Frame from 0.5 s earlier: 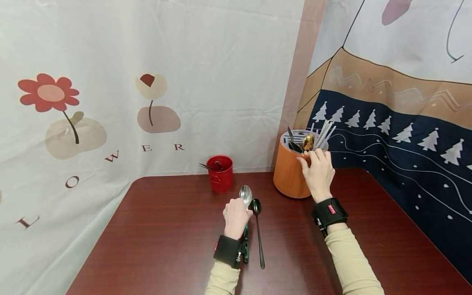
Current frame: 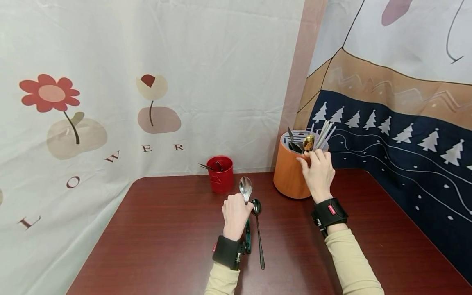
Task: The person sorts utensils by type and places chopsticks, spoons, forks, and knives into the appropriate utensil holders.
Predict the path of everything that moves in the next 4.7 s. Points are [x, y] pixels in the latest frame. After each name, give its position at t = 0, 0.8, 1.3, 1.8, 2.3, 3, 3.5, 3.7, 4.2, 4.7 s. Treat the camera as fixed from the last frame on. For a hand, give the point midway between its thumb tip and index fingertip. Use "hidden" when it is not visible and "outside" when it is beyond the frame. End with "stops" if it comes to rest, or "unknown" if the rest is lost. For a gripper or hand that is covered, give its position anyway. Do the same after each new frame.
silver spoon with green handle: [247, 212] [250, 197] [252, 188] [265, 167] [277, 150] [290, 141] [292, 138] [295, 137] [301, 142] [301, 142]
left hand: [247, 207] [252, 194] [259, 188] [274, 167] [285, 150] [295, 142] [298, 142] [298, 143] [296, 153] [286, 170]

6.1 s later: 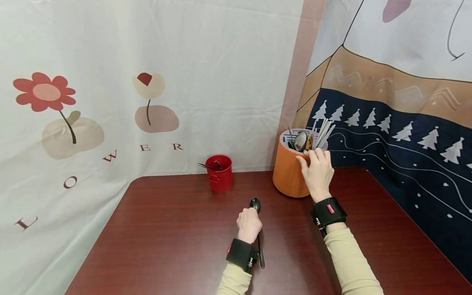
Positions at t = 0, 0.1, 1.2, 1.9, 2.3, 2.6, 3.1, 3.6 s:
long black spoon: [258, 231] [259, 232] [263, 203] [280, 151] [282, 145] [288, 141] [297, 138] [300, 141]
left hand: [257, 222] [257, 223] [264, 201] [285, 154] [290, 146] [291, 144] [296, 144] [286, 160]

